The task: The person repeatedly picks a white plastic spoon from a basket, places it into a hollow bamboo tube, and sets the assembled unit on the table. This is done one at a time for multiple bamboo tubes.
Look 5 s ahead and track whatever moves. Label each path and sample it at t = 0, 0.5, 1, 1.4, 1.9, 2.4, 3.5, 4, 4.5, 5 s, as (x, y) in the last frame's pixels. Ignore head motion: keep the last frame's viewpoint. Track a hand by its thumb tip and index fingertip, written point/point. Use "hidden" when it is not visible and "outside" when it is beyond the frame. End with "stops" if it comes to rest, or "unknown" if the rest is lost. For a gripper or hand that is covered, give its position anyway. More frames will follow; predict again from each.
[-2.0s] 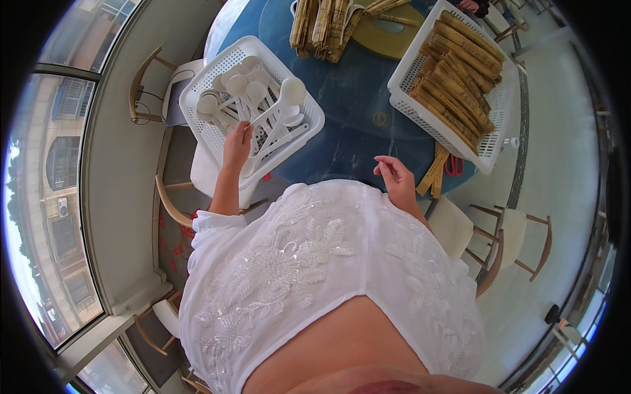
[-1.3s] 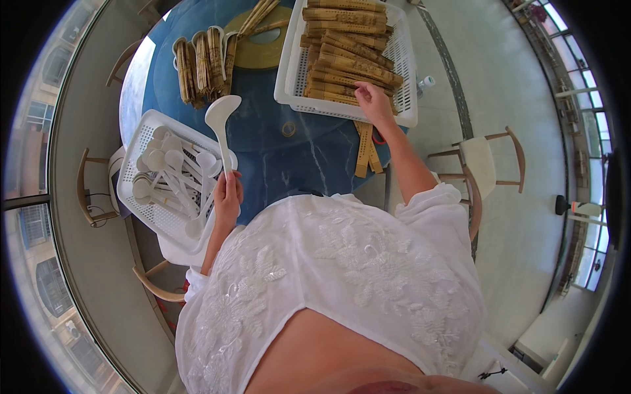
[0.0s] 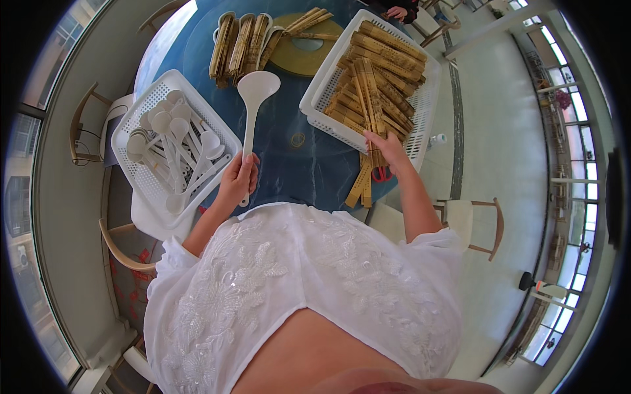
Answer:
white plastic ladle: (250, 123) (335, 162) (316, 170) (412, 128) (358, 112) (332, 107) (308, 70) (318, 77) (308, 91) (313, 110)
bundle of bamboo-colored sleeves: (371, 110) (285, 140) (281, 148) (262, 142) (261, 142) (255, 152) (272, 142) (262, 145) (258, 139) (239, 146)
left hand: (251, 155)/(259, 163) (300, 187)/(292, 183) (274, 160)/(292, 137) (265, 161)/(270, 138) (255, 138)/(267, 132) (246, 135)/(270, 137) (254, 125)/(287, 127) (257, 142)/(276, 135) (255, 150)/(265, 136) (224, 128)/(236, 121)
right hand: (367, 133)/(370, 132) (305, 161)/(303, 143) (306, 156)/(296, 147) (408, 105)/(390, 104) (365, 95)/(346, 92) (349, 79)/(330, 72) (318, 35)/(308, 37) (326, 49)/(310, 49) (318, 63)/(299, 64) (321, 86)/(305, 85)

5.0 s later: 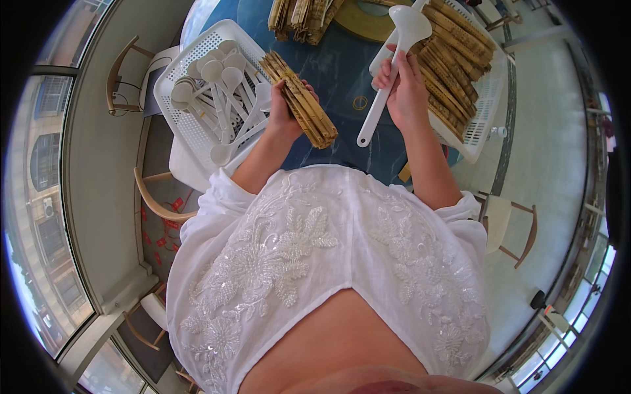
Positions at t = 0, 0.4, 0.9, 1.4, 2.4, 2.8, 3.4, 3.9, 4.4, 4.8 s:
white plastic ladle: (390, 74) (412, 84) (381, 117) (418, 107) (429, 73) (400, 56) (377, 64) (378, 60) (392, 59) (385, 64)
bundle of bamboo-colored sleeves: (300, 100) (302, 105) (317, 108) (349, 98) (352, 104) (357, 109) (346, 110) (343, 109) (350, 107) (351, 107)
left hand: (285, 81)/(299, 75) (291, 87)/(305, 84) (298, 92)/(323, 92) (321, 100)/(345, 98) (353, 134)/(344, 97) (356, 143)/(353, 104) (337, 142)/(343, 124) (341, 139)/(343, 122) (356, 140)/(338, 115) (345, 140)/(333, 120)
right hand: (402, 51)/(385, 47) (424, 70)/(407, 56) (360, 129)/(371, 111) (399, 100)/(408, 91) (447, 46)/(433, 44) (414, 29)/(400, 34) (387, 30)/(372, 39) (391, 24)/(377, 31) (413, 28)/(396, 32) (403, 30)/(385, 33)

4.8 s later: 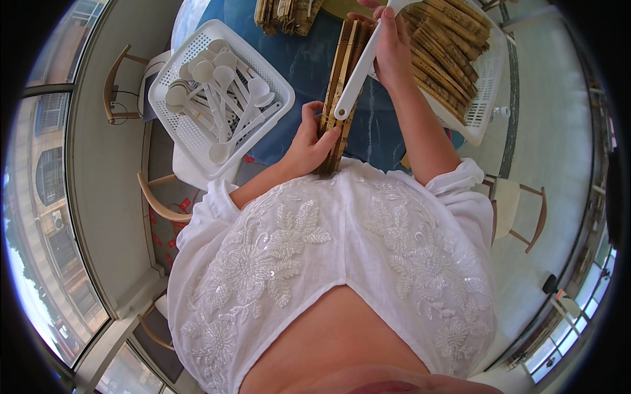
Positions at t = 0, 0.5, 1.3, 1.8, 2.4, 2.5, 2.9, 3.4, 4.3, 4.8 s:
white plastic ladle: (373, 47) (352, 55) (338, 58) (334, 66) (334, 80) (333, 78) (346, 71) (341, 88) (299, 37) outside
bundle of bamboo-colored sleeves: (341, 95) (330, 100) (327, 101) (328, 95) (330, 100) (329, 98) (337, 94) (336, 95) (287, 45) outside
left hand: (338, 129)/(326, 109) (317, 132)/(324, 120) (315, 133)/(321, 121) (316, 125)/(320, 116) (326, 118)/(317, 90) (332, 127)/(326, 102) (347, 134)/(340, 109) (348, 137)/(339, 110) (304, 65)/(289, 55) (291, 11)/outside
right hand: (388, 11)/(370, 16) (359, 13)/(342, 18) (340, 14)/(327, 24) (328, 34)/(328, 20) (324, 57)/(330, 27) (323, 56)/(333, 26) (392, 7)/(383, 4) (381, 14)/(356, 10) (388, 90)/(384, 83) (386, 114)/(381, 109)

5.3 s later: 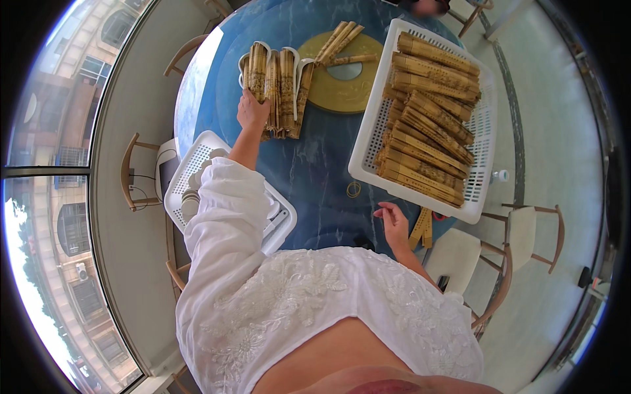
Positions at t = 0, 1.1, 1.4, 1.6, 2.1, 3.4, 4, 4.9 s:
bundle of bamboo-colored sleeves: (257, 81) (261, 87) (261, 89) stops
white plastic ladle: (256, 222) (256, 222) (256, 222) (256, 222) (256, 222) (256, 222) (258, 219) (242, 235)
bamboo-colored bundle with ladle attached: (287, 87) (287, 87) (287, 87) (287, 87) (310, 82) (301, 100) stops
left hand: (268, 99)/(247, 91) (269, 101)/(249, 93) (272, 104)/(251, 93) (273, 101)/(250, 90) (327, 113)/(308, 86) (225, 219)/(220, 218) (257, 223)/(252, 223) (246, 224)/(251, 222)

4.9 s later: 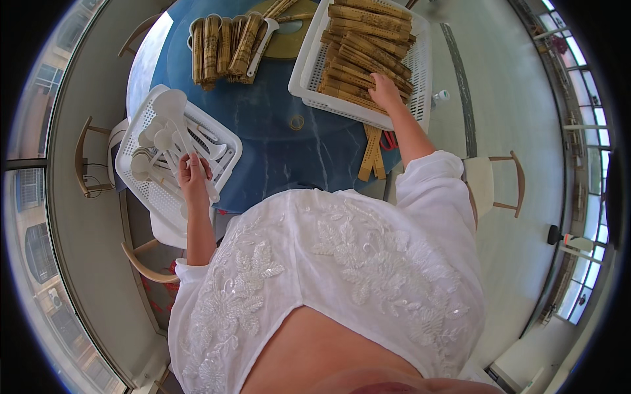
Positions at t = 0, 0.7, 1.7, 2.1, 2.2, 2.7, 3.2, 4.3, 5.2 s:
white plastic ladle: (185, 138) (211, 139) (261, 124) (332, 85) (323, 89) (316, 88) (327, 95) (329, 82) (289, 64)
bundle of bamboo-colored sleeves: (363, 83) (372, 72) (262, 157) (264, 138) (263, 139) (267, 134) (281, 129) (254, 131) (268, 128)
left hand: (191, 155)/(197, 154) (218, 162)/(222, 160) (261, 159)/(262, 141) (264, 152)/(256, 123) (259, 148)/(258, 124) (259, 166)/(255, 127) (258, 147)/(250, 121) (259, 158)/(266, 124) (274, 153)/(271, 121)
right hand: (371, 88)/(371, 76) (379, 77)/(377, 61) (264, 140)/(255, 133) (329, 83)/(315, 87) (322, 90)/(309, 93) (301, 100)/(301, 91) (293, 123)/(312, 98) (327, 83)/(317, 78) (287, 55)/(278, 56)

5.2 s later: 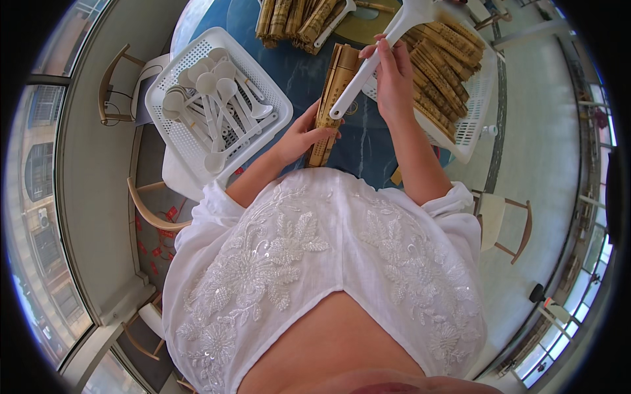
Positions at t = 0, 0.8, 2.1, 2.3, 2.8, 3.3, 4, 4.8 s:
white plastic ladle: (380, 51) (349, 58) (340, 54) (339, 56) (334, 70) (326, 89) (322, 92) (323, 97)
left hand: (333, 131)/(336, 98) (318, 131)/(318, 117) (312, 129)/(314, 122) (312, 129)/(314, 122) (315, 124)/(315, 115) (315, 125)/(315, 116) (336, 137)/(329, 122) (338, 139)/(332, 125)
right hand: (384, 43)/(373, 39) (350, 42)/(345, 45) (338, 42)/(336, 45) (333, 45)/(336, 47) (326, 66)/(338, 36) (312, 95)/(344, 47) (321, 86)/(341, 51) (361, 39)/(354, 26)

